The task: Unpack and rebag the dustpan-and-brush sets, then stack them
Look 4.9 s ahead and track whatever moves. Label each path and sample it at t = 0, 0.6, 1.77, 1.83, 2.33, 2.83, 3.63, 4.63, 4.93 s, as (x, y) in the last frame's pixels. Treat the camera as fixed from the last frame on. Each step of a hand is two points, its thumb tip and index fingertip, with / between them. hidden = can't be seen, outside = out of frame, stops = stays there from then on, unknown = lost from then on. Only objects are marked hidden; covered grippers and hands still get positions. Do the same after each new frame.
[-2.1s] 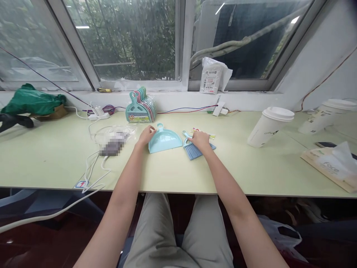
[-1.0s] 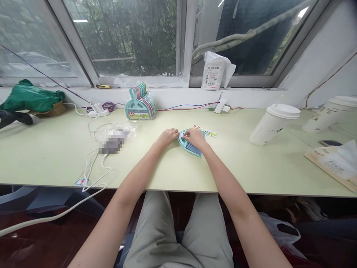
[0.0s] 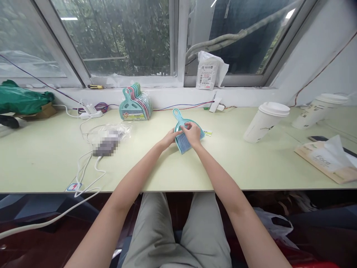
teal dustpan: (189, 131) (161, 126) (171, 125) (172, 126) (182, 122) (193, 121) (186, 133) (179, 119) (177, 117)
small teal brush with blue bristles: (186, 136) (161, 127) (171, 125) (172, 126) (181, 121) (192, 120) (186, 133) (178, 118) (176, 116)
colorful paper label: (206, 133) (188, 132) (174, 129) (175, 130) (184, 124) (195, 123) (193, 132) (180, 124) (178, 122)
clear plastic bag: (113, 135) (113, 135) (113, 135) (113, 135) (125, 130) (138, 128) (159, 126) (166, 117) (166, 113)
left hand: (182, 130)/(180, 124) (155, 126)/(151, 125) (169, 130)/(164, 122) (169, 129)/(166, 122) (145, 134)/(147, 129) unknown
right hand: (184, 124)/(184, 124) (187, 133)/(184, 131) (178, 129)/(181, 125) (179, 129)/(180, 127) (188, 127)/(190, 124) (197, 127)/(199, 124) (196, 133)/(195, 130) (183, 126)/(186, 124) (182, 125)/(192, 119)

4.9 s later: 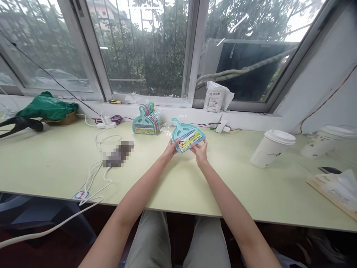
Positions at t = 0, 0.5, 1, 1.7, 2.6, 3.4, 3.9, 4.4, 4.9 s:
teal dustpan: (187, 135) (188, 134) (194, 131) (193, 133) (192, 135) (188, 139) (179, 139) (180, 142) (188, 144)
small teal brush with blue bristles: (186, 134) (187, 133) (194, 131) (193, 133) (192, 135) (187, 138) (179, 138) (180, 141) (188, 143)
colorful paper label: (189, 141) (190, 139) (199, 139) (194, 140) (193, 144) (189, 143) (180, 143) (181, 147) (189, 149)
clear plastic bag: (178, 131) (181, 132) (194, 132) (191, 134) (191, 139) (188, 143) (178, 145) (180, 147) (188, 147)
left hand: (181, 138)/(180, 138) (185, 143)/(180, 137) (185, 141)/(190, 142) (189, 145)/(178, 135) (187, 145)/(183, 142) (183, 145)/(182, 140) (173, 144)/(175, 140) unknown
right hand: (191, 143)/(201, 138) (192, 141)/(193, 138) (197, 139)/(199, 138) (196, 140)/(199, 138) (204, 137)/(200, 139) (196, 141)/(196, 141) (190, 153)/(192, 137) (193, 149)/(190, 149) (198, 149)/(199, 144)

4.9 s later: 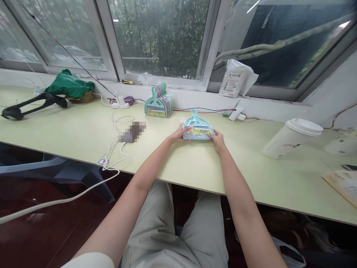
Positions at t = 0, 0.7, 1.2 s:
teal dustpan: (197, 128) (187, 121) (152, 107)
small teal brush with blue bristles: (197, 127) (187, 121) (152, 107)
colorful paper label: (197, 132) (186, 127) (152, 114)
clear plastic bag: (197, 130) (187, 123) (152, 109)
left hand: (192, 130)/(188, 124) (174, 125)/(173, 124) (155, 120)/(149, 115)
right hand: (207, 133)/(209, 129) (193, 128)/(199, 126) (161, 117)/(163, 113)

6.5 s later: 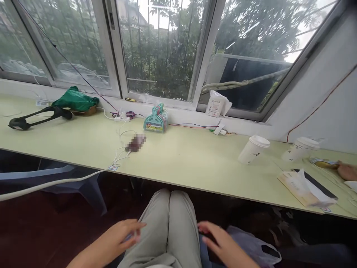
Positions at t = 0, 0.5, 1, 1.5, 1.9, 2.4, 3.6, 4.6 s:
teal dustpan: (155, 123) (155, 123) (153, 124) (158, 131) (181, 144) (183, 139) (194, 137) (189, 140)
small teal brush with blue bristles: (155, 123) (155, 123) (153, 124) (158, 131) (181, 144) (183, 139) (194, 137) (189, 139)
colorful paper label: (154, 127) (154, 127) (153, 128) (158, 135) (182, 149) (187, 142) (197, 140) (193, 142)
clear plastic bag: (155, 124) (155, 124) (153, 126) (158, 133) (181, 146) (186, 143) (160, 138) (134, 139)
left hand: (143, 235)/(150, 224) (161, 143)/(164, 144) (152, 138)/(155, 139) (151, 137)/(151, 136) (176, 142)/(175, 143) (179, 139)/(179, 139) (156, 136)/(159, 137) (164, 135)/(164, 133)
right hand: (201, 232)/(195, 222) (174, 151)/(173, 148) (160, 134)/(163, 130) (169, 137)/(169, 136) (191, 147)/(193, 145) (192, 143)/(192, 144) (198, 143)/(200, 141) (194, 145)/(196, 143)

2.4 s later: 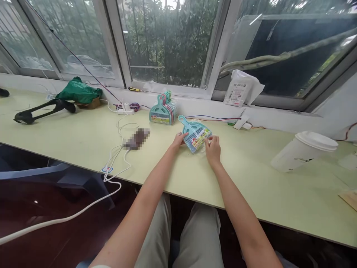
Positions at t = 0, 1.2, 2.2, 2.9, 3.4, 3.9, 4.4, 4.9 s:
teal dustpan: (194, 134) (209, 132) (203, 135) (192, 133) (210, 147) (195, 139) (189, 146) (188, 146)
small teal brush with blue bristles: (194, 134) (209, 131) (203, 134) (191, 135) (203, 151) (211, 152) (219, 154) (222, 158)
colorful paper label: (200, 138) (214, 135) (208, 138) (221, 135) (248, 158) stops
clear plastic bag: (198, 139) (165, 131) (132, 133) stops
left hand: (189, 133)/(188, 133) (161, 129)/(164, 130) (170, 128)/(170, 126) (182, 128)/(183, 131) (199, 137)/(199, 143) (186, 132)/(185, 137) (182, 134)/(179, 137) (178, 137)/(177, 139)
right hand: (206, 139)/(206, 140) (214, 139)/(217, 136) (208, 141)/(211, 138) (215, 140)/(215, 140) (204, 139)/(203, 141) unknown

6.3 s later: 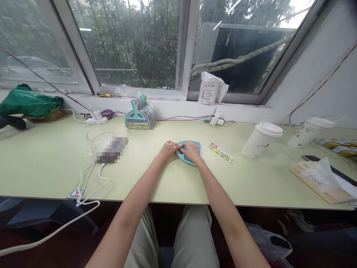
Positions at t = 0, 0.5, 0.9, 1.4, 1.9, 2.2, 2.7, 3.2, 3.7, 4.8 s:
teal dustpan: (189, 151) (189, 150) (188, 143) (173, 136) (173, 139) (177, 139) (178, 138) (185, 137) (187, 138) (179, 143)
small teal brush with blue bristles: (189, 153) (187, 152) (186, 146) (173, 138) (173, 140) (175, 140) (178, 138) (185, 136) (187, 137) (179, 142)
colorful paper label: (221, 153) (221, 153) (221, 153) (210, 147) (199, 139) (181, 140) (182, 142) (189, 139) (191, 140) (184, 143)
clear plastic bag: (106, 145) (106, 145) (106, 145) (106, 145) (106, 145) (106, 145) (106, 145) (111, 144) (140, 139) (153, 139)
left hand: (176, 149)/(179, 151) (176, 142)/(178, 138) (181, 142)/(183, 143) (167, 135)/(167, 133) (170, 139)/(168, 136) (174, 139)/(173, 137) (176, 142)/(175, 137) (137, 143)/(132, 136) (147, 141)/(152, 142) (157, 140)/(158, 140)
right hand: (181, 148)/(181, 148) (182, 144)/(183, 144) (189, 138)/(188, 137) (195, 143)/(194, 142) (197, 140)/(197, 137) (176, 146)/(175, 139) (182, 142)/(185, 138) (189, 142)/(192, 139) (190, 143)/(193, 140) (184, 146)/(186, 142)

